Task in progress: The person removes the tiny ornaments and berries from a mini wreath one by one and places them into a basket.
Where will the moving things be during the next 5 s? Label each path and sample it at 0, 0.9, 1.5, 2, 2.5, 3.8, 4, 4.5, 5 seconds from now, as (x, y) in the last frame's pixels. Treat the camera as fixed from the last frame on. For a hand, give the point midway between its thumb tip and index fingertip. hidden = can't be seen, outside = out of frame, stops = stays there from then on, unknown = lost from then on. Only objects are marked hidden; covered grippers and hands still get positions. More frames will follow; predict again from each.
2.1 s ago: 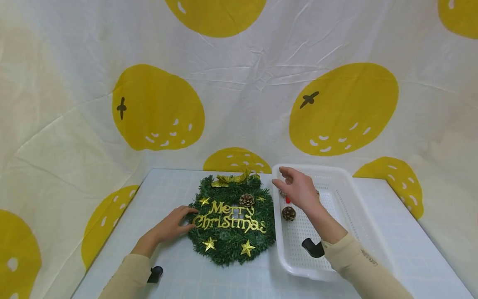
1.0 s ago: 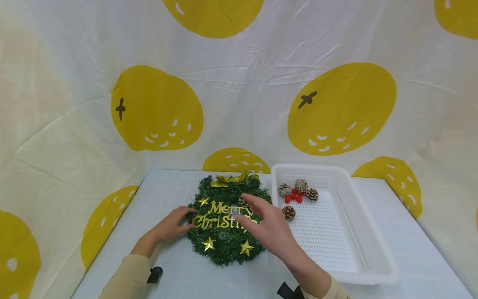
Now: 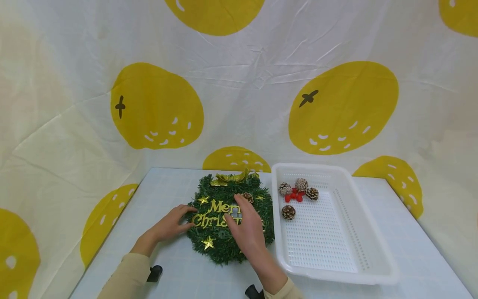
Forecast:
brown pine cone with white tips: (247, 199) (243, 199) (244, 198) (244, 198) (244, 198) (241, 197) (241, 197) (237, 197) (238, 191)
right hand: (229, 206) (237, 194) (241, 196) (241, 198) (241, 198) (238, 195) (238, 193) (234, 193) (234, 187)

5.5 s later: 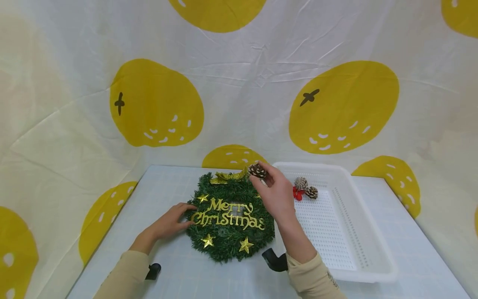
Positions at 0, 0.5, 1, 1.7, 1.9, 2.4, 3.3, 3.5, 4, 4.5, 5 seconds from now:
brown pine cone with white tips: (258, 171) (267, 164) (276, 161) (295, 165) (301, 165) (311, 171) (306, 175) (306, 176) (306, 175) (305, 175) (302, 218)
right hand: (253, 170) (263, 163) (271, 159) (290, 163) (298, 164) (310, 169) (305, 174) stops

